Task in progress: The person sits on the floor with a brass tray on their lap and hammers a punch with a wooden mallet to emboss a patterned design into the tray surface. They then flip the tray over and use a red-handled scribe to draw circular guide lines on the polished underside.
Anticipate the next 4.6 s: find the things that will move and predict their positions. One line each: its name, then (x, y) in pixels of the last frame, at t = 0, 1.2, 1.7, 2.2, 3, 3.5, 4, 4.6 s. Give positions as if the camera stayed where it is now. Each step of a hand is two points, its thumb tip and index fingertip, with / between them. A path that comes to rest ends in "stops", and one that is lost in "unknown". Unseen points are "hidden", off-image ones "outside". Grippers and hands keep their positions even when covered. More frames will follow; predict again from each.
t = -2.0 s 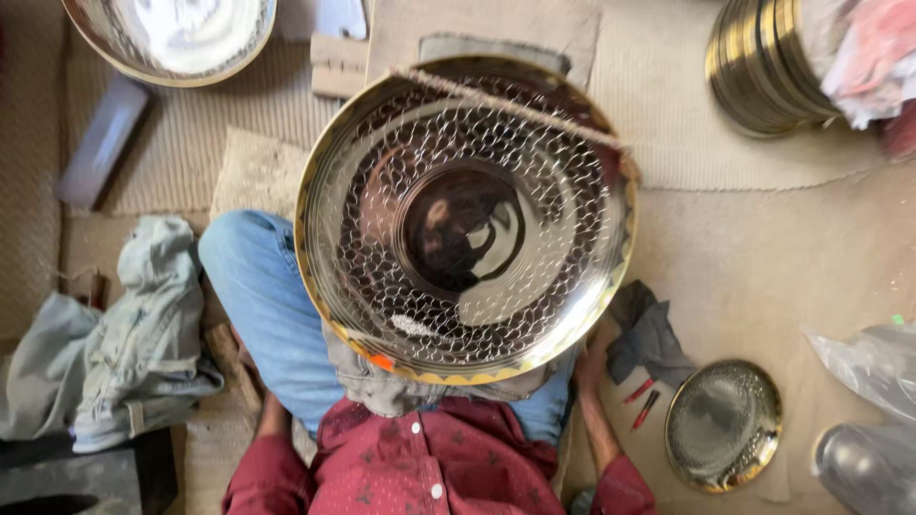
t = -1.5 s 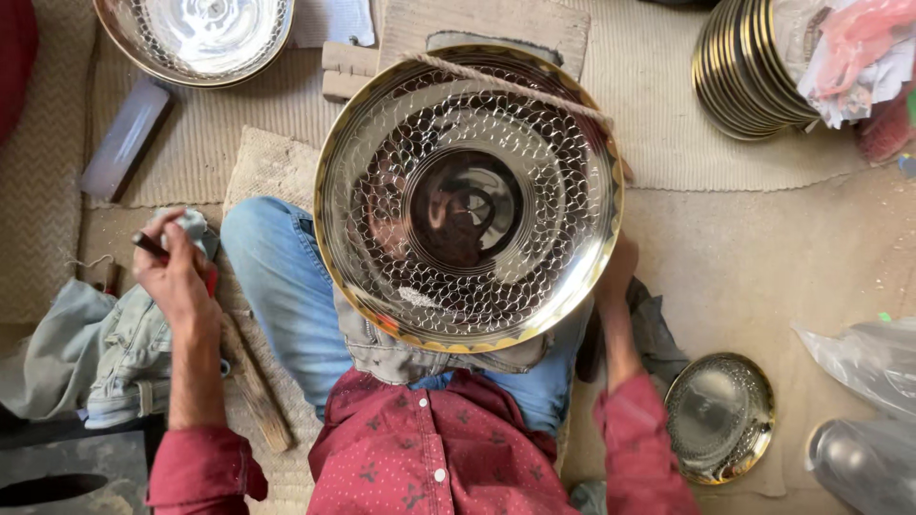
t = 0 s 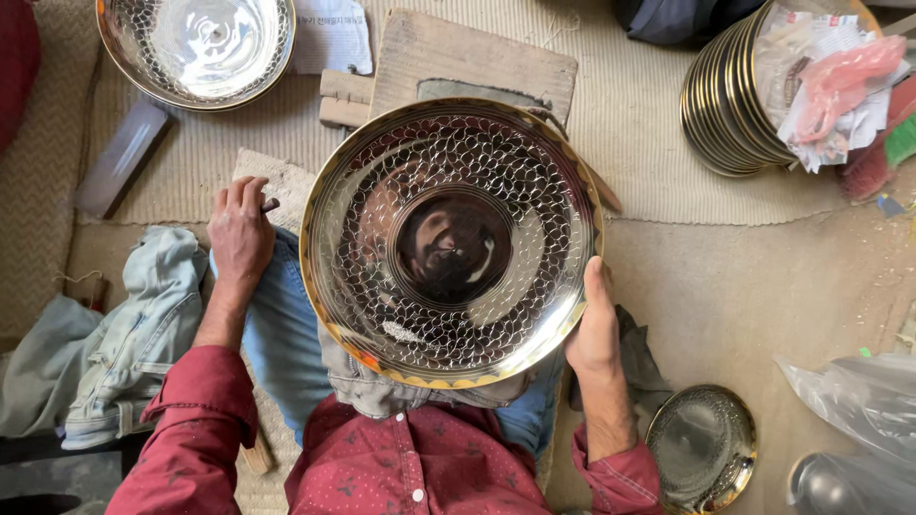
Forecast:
honeycomb-patterned brass tray: (451, 243) (630, 153) (776, 274) (747, 463) (711, 430) (712, 417) stops
polished tray with scribed circles: hidden hidden hidden hidden hidden hidden (39, 111) (209, 174)
dark grey wiping rag: (640, 372) (640, 372) (640, 372) (640, 372) (640, 372) (640, 372) (627, 340) (629, 328)
red-handled scribe: (261, 210) (43, 123) hidden hidden (51, 150) outside (60, 221) hidden
left hand: (266, 177)/(272, 153) outside unknown
right hand: (603, 254)/(560, 231) (619, 284)/(693, 312) (773, 392)/(786, 365) outside/(753, 489) (694, 419)/(708, 437) (692, 353)/(745, 373) (623, 328)/(663, 317) (645, 323)/(655, 323)

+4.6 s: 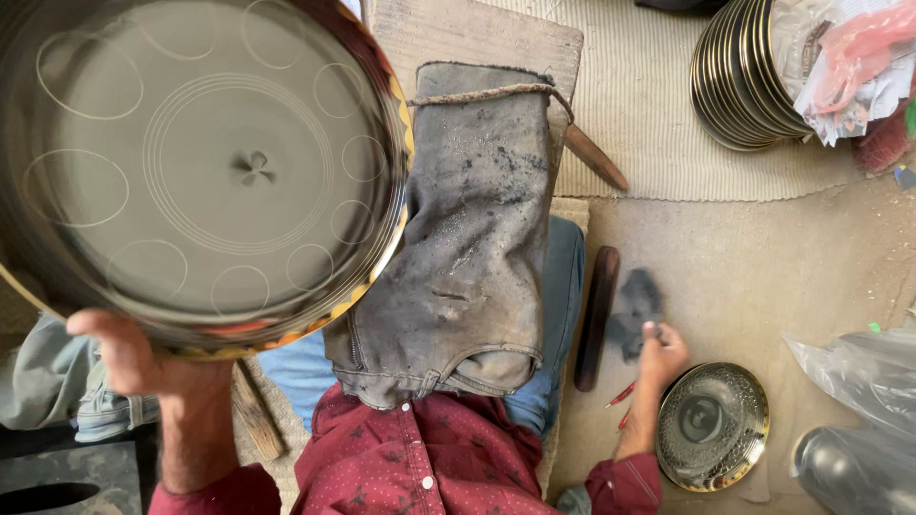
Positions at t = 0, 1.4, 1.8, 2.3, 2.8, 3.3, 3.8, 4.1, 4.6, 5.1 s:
polished tray with scribed circles: (200, 164) (435, 264) (440, 209) (438, 212) (450, 208) stops
dark grey wiping rag: (635, 312) (574, 125) (591, 304) (613, 319) stops
red-handled scribe: hidden (289, 333) hidden hidden hidden (537, 335) (533, 342) (532, 343) (523, 343) (514, 338)
left hand: (104, 312)/(121, 254) (313, 349)/(327, 276) (263, 230)/(317, 196) (286, 180)/(342, 174) (348, 300)/(346, 254) (318, 244)/(300, 215) (306, 216)/(308, 218) (312, 244)/(307, 221) (316, 265)/(303, 234) (312, 268)/(300, 236)
right hand: (651, 303)/(661, 303) (517, 157)/(522, 166) (612, 331)/(591, 301) (629, 311)/(641, 288) (554, 375)/(564, 380) (517, 342)/(548, 315) (504, 325)/(522, 316) (502, 323)/(505, 320) (495, 322)/(495, 322) (486, 313)/(489, 316)

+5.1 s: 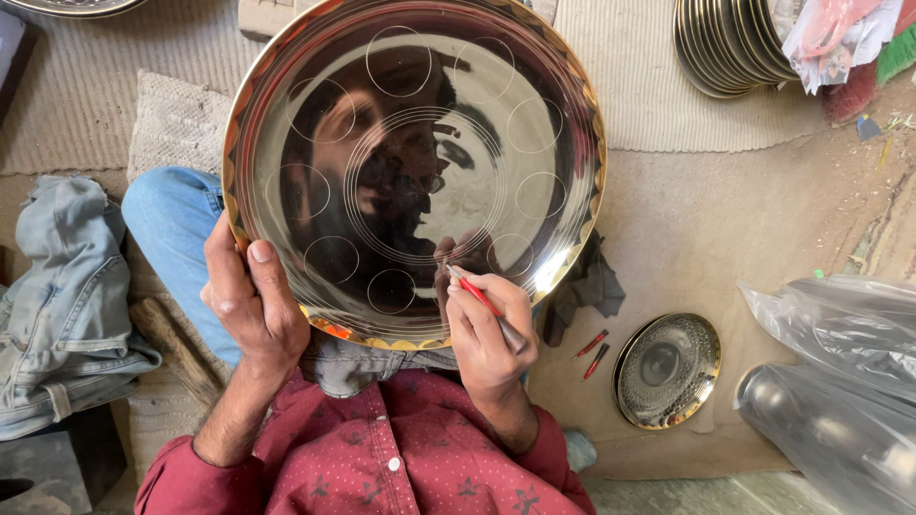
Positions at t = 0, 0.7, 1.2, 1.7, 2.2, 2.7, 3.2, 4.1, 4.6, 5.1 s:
red-handled scribe: (485, 305) (487, 303) (487, 303) (485, 305) (482, 314) (485, 313) (481, 319) (481, 338) (480, 337) (479, 348)
right hand: (456, 279)/(459, 284) (458, 279)/(461, 278) (457, 280)/(460, 278) (454, 281)/(457, 286) (449, 293)/(453, 293) (453, 289)/(457, 294) (445, 300)/(450, 300) (442, 324)/(449, 324) (442, 323)/(450, 322) (443, 335)/(448, 336)

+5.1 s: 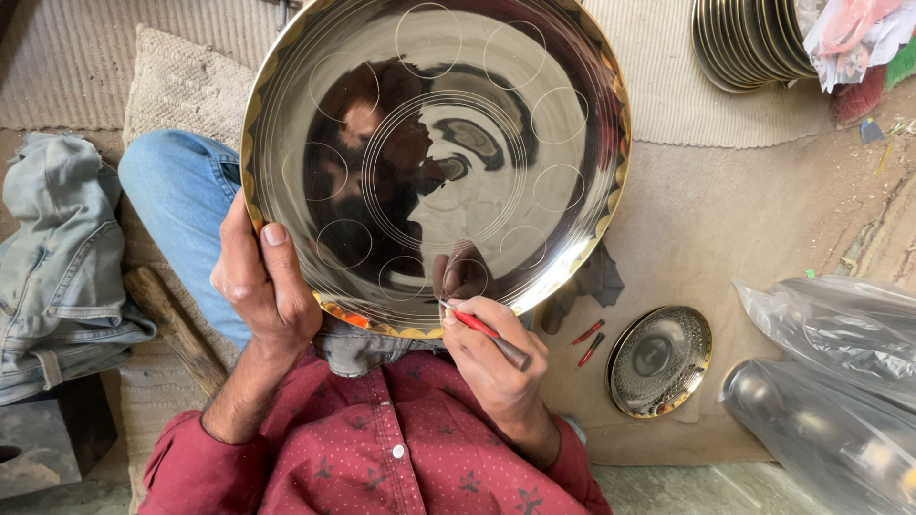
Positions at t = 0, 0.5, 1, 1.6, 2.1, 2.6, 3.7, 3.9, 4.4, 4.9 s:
red-handled scribe: (484, 332) (480, 338) (514, 292) (507, 289) (506, 290) (500, 300) (501, 318) (502, 317) (502, 322) (496, 340)
left hand: (266, 223)/(248, 180) (266, 226)/(246, 183) (257, 129)/(236, 87) (266, 210)/(254, 180) stops
right hand: (447, 317)/(453, 318) (437, 333)/(444, 328) (481, 269)/(487, 275) (475, 261)/(480, 268) (473, 265)/(479, 271) (464, 279)/(472, 282) (462, 303)/(471, 302) (462, 303)/(471, 302) (462, 304)/(469, 306) (455, 330)/(462, 327)

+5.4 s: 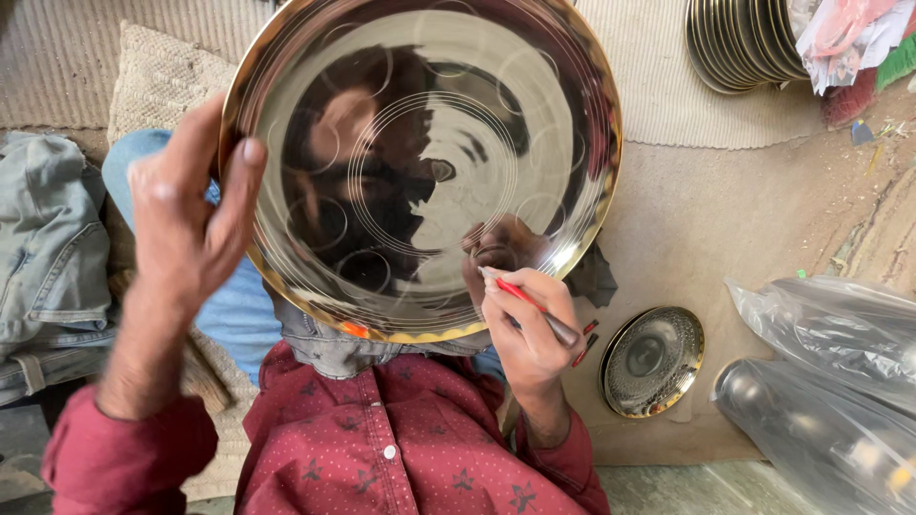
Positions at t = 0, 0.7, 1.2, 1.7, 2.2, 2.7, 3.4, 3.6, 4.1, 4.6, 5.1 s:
red-handled scribe: (528, 303) (513, 292) (513, 293) (506, 301) (502, 322) (502, 320) (502, 330) (502, 338) (509, 331) (516, 295) (518, 290)
left hand: (255, 136)/(242, 93) (260, 210)/(242, 176) (256, 212)/(239, 173) (256, 212)/(241, 175) (256, 211)/(241, 173) (255, 209)/(238, 171) (255, 211)/(240, 175) (256, 211)/(242, 176) (257, 195)/(235, 157) (266, 106)/(243, 71) (263, 206)/(243, 169)
right hand: (488, 282)/(495, 289) (480, 267)/(485, 271) (477, 267)/(484, 272) (470, 281)/(477, 279) (463, 307)/(471, 304) (465, 308)/(471, 304) (464, 317)/(475, 320) (461, 328)/(471, 329) (469, 320)/(478, 319) (484, 269)/(487, 275) (485, 264)/(491, 270)

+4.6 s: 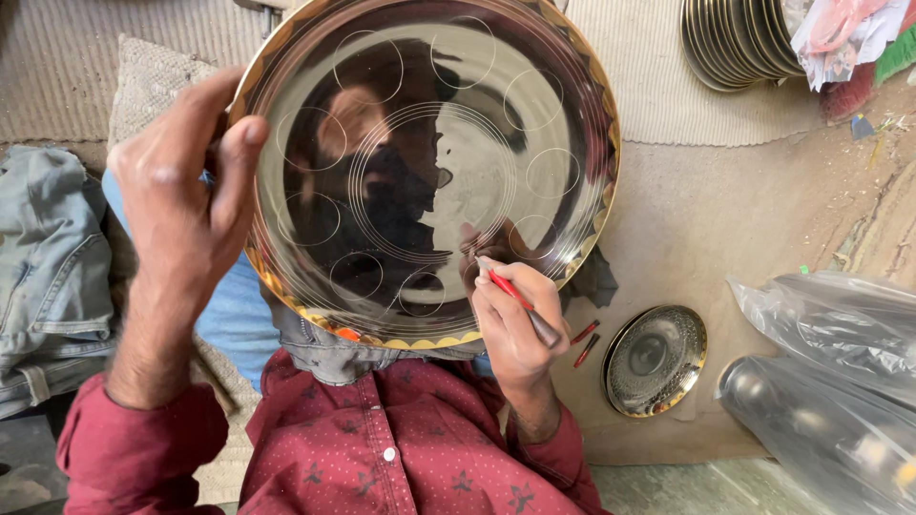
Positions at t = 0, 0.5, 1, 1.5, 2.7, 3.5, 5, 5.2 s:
red-handled scribe: (515, 298) (517, 293) (516, 292) (513, 306) (511, 325) (529, 325) (507, 301) (504, 308)
left hand: (262, 116)/(238, 82) (261, 215)/(241, 178) (260, 214)/(240, 179) (261, 214)/(242, 177) (261, 212)/(240, 177) (262, 179)/(244, 136) (241, 193)/(250, 183) (243, 193)/(252, 183)
right hand: (482, 273)/(485, 278) (484, 267)/(489, 273) (483, 270)/(487, 273) (475, 285)/(479, 284) (472, 314)/(481, 315) (483, 318)/(491, 315) (474, 277)/(478, 280) (469, 284)/(474, 285)

